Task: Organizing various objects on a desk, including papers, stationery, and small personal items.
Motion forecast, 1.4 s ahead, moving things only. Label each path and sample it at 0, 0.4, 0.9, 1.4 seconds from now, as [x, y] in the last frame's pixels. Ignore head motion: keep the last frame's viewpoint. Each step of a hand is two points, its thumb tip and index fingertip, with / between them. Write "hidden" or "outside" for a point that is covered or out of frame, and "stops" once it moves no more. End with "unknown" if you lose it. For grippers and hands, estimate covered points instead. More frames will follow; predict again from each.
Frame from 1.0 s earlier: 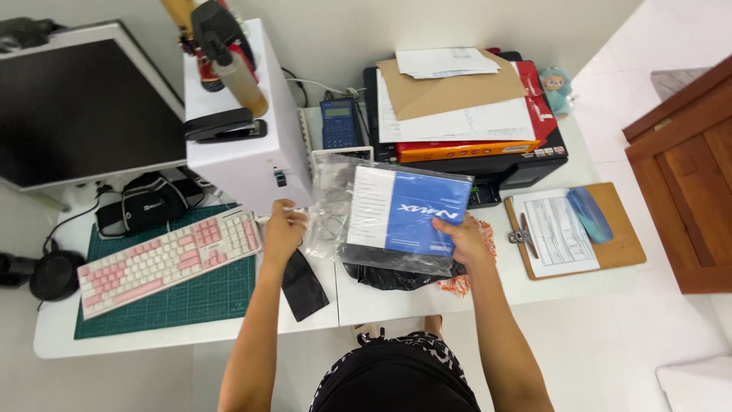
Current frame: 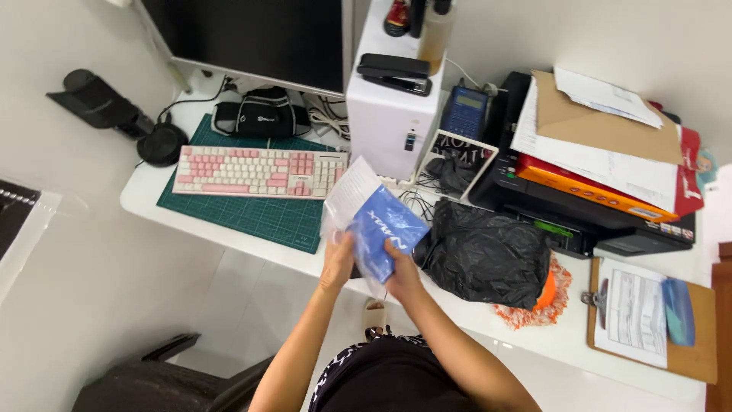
blue and white NMAX manual in clear plastic sleeve: [375, 220] [355, 251] [446, 232] [390, 259]
left hand: [332, 228]/[351, 208] [324, 224]/[327, 214] [365, 239]/[338, 237] [344, 230]/[342, 217]
right hand: [388, 240]/[380, 234] [368, 243]/[364, 233] [457, 223]/[458, 217] [395, 247]/[394, 246]

